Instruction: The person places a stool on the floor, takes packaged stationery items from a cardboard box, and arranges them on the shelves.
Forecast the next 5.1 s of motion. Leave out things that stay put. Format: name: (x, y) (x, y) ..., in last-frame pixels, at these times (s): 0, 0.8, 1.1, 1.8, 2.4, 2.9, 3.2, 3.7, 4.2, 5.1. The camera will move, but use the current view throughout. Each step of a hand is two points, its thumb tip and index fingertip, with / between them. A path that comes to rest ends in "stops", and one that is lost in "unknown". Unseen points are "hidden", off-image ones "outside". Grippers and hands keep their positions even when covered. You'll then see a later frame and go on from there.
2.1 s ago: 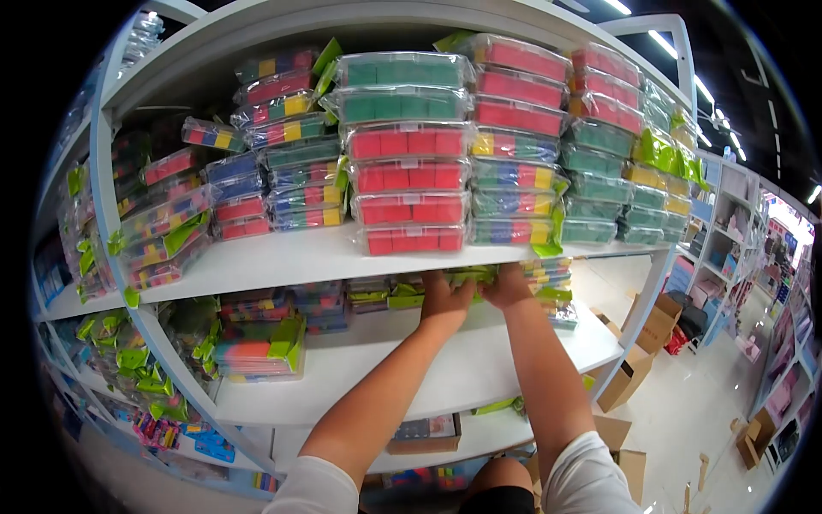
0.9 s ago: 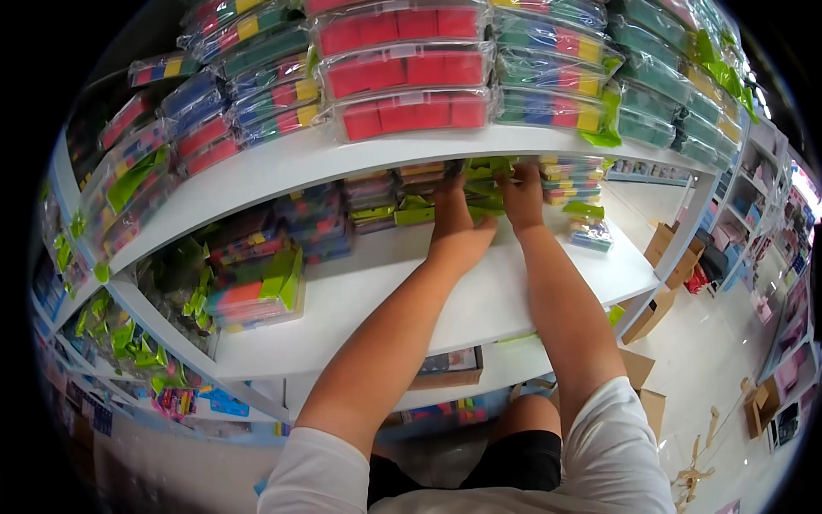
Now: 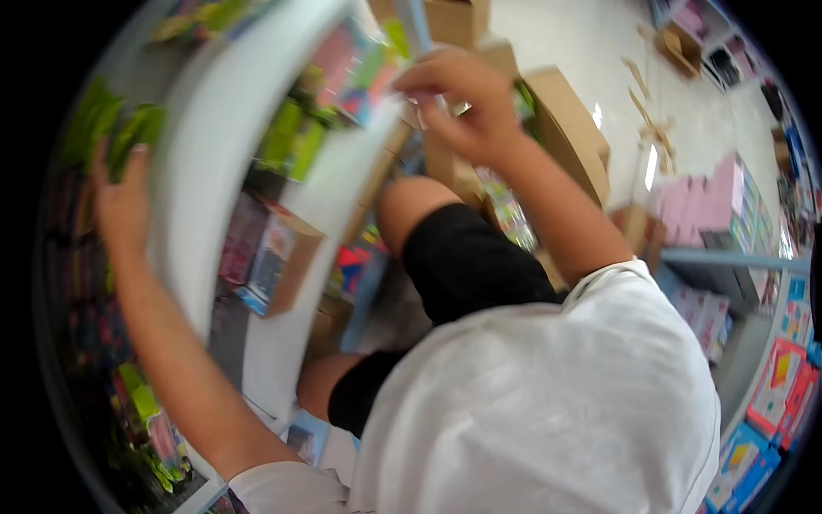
bunch of clear stationery packs with green tags: hidden (545, 223) (541, 215) (501, 205) (374, 323) (141, 353) (131, 334) (123, 306) (119, 311) hidden
left hand: (139, 144)/(108, 135) (531, 241)/(540, 218) (527, 236)/(534, 214) (491, 209)/(452, 175) (356, 337)/(341, 296) (148, 437)/(139, 374) (138, 385)/(125, 357) (143, 317)/(125, 328) (137, 316)/(120, 336) (488, 265)/(500, 247)
right hand: (414, 87)/(395, 75) (559, 235)/(536, 213) (550, 226)/(538, 205) (518, 213)/(488, 192) (371, 329)/(355, 292) (110, 371)/(138, 336) (91, 334)/(130, 297) (114, 318)/(114, 271) (112, 308)/(112, 253) (554, 195)/(556, 192)

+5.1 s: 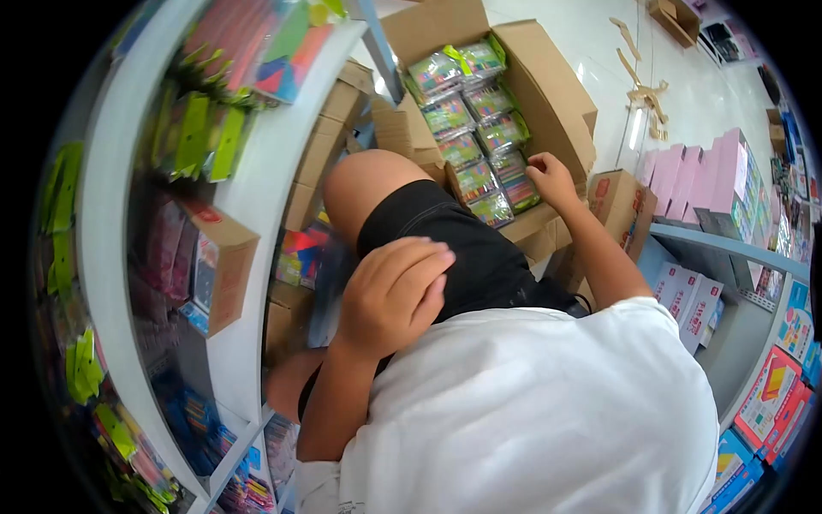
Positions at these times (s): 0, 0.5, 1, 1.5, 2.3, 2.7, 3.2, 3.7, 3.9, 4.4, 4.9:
bunch of clear stationery packs with green tags: (502, 134) (504, 134) (502, 133) (494, 113) (299, 312) (227, 421) (270, 513) (94, 391) hidden hidden hidden
left hand: (435, 274)/(446, 257) (447, 211)/(458, 195) (442, 206)/(454, 191) (438, 193)/(423, 164) (298, 308)/(288, 277) (237, 437)/(194, 358) outside/(210, 400) unknown
right hand: (529, 165)/(531, 160) (504, 134)/(504, 151) (503, 127)/(498, 133) (504, 109)/(490, 112) (300, 281)/(307, 258) (262, 414)/(236, 308) (239, 493)/(190, 365) unknown

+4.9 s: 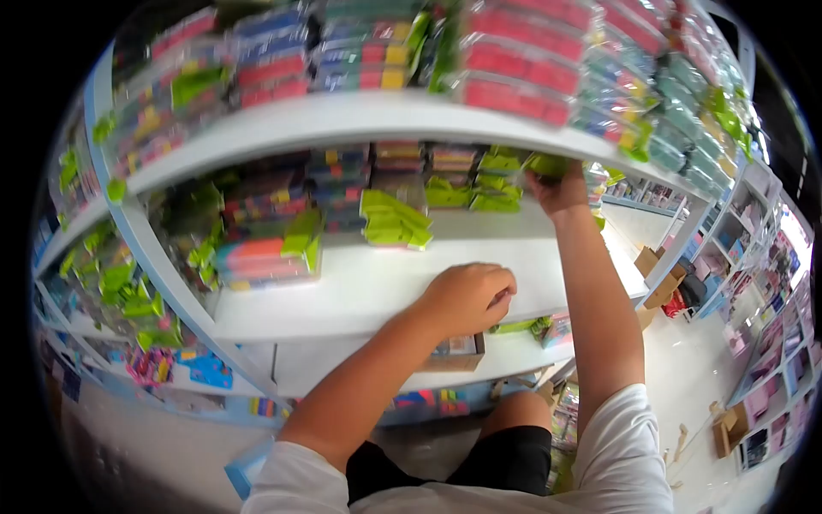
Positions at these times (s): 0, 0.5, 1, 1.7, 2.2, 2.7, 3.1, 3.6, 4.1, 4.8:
bunch of clear stationery packs with green tags: (547, 166) (549, 137) (547, 205) (457, 215) stops
bunch of clear stationery packs with green tags: (535, 461) (535, 461) (535, 461) (535, 461) (535, 461) (535, 461) (527, 463) (527, 463) (522, 466) (608, 428)
left hand: (505, 297)/(505, 291) (498, 294)/(499, 294) (497, 291)/(496, 287) (475, 271)/(452, 247) (472, 267)/(451, 238) (559, 457)/(570, 454) (552, 457)/(562, 455) (552, 457)/(562, 455) (549, 455)/(559, 453) (575, 438)/(584, 410)
right hand: (571, 143)/(550, 143) (572, 138)/(554, 142) (580, 204)/(556, 212) (468, 221)/(459, 222) (605, 361)/(618, 346) (536, 480)/(544, 478) (516, 471)/(526, 481) (520, 467)/(524, 477) (519, 467)/(516, 474) (604, 449)/(602, 432)

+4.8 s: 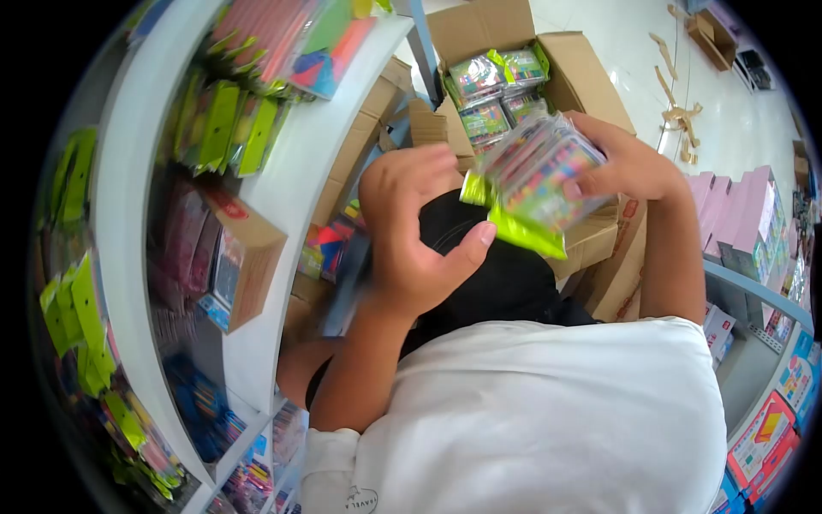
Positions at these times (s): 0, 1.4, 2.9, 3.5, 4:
bunch of clear stationery packs with green tags: (537, 180) outside (53, 256) hidden (54, 238)
left hand: (485, 224)/(450, 163) (309, 471)/(298, 421) (71, 243)/(60, 265) (96, 238)/(58, 235) (109, 302)/(55, 272)
right hand: (572, 191)/(548, 138) (317, 456)/(294, 370) unknown

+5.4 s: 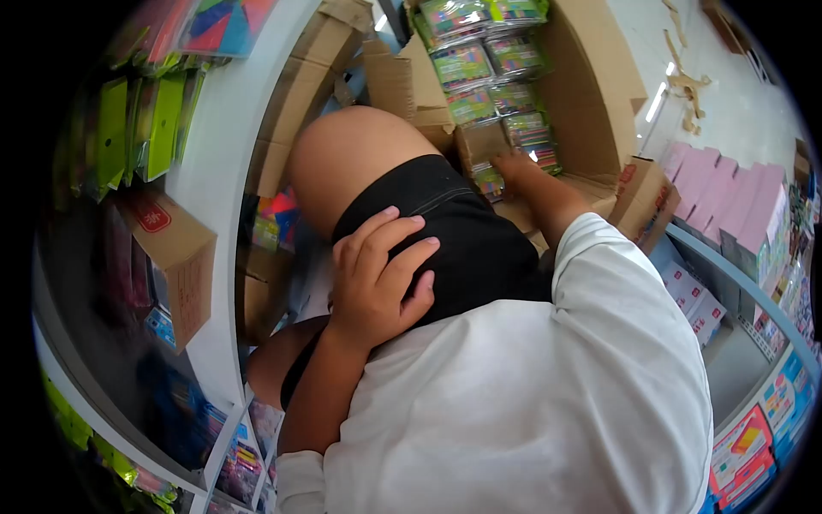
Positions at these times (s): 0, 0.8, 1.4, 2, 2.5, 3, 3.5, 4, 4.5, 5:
bunch of clear stationery packs with green tags: (489, 182) (494, 171) (362, 400) (273, 497) outside outside hidden hidden hidden hidden
left hand: (422, 272)/(431, 248) (419, 264)/(423, 239) (306, 448)/(271, 294) (268, 507)/(251, 452) outside/(216, 506) outside unknown
right hand: (507, 199)/(493, 164) (503, 194)/(498, 157) (356, 456)/(319, 330) outside/(239, 476) outside unknown

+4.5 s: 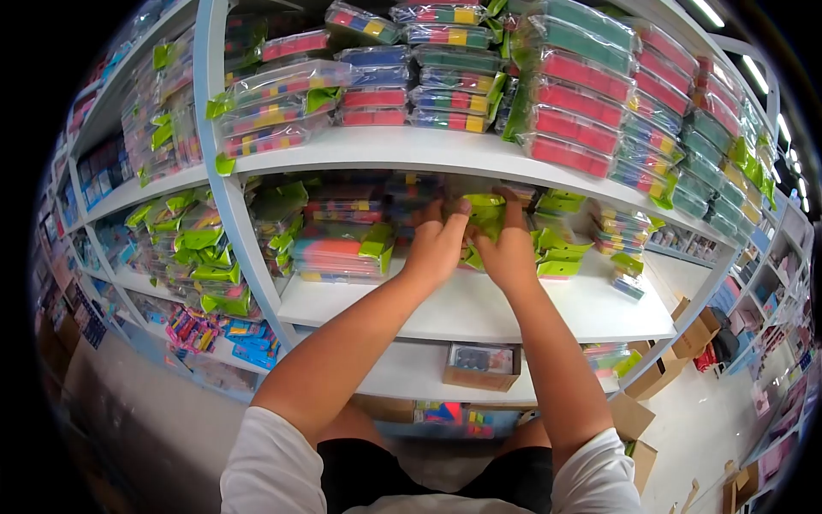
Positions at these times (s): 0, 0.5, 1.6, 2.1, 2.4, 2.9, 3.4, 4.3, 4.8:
bunch of clear stationery packs with green tags: (479, 209) (460, 196) hidden hidden hidden hidden hidden hidden hidden
bunch of clear packs of colored sticks: outside outside outside outside outside outside outside outside (559, 495)
left hand: (463, 200)/(454, 198) (456, 215)/(440, 207) (559, 483)/(571, 483) (565, 481)/(577, 481) stops
right hand: (475, 230)/(499, 189) (464, 218)/(497, 172) outside/(589, 512) outside outside outside outside outside/(545, 512) (549, 506)/(571, 497)

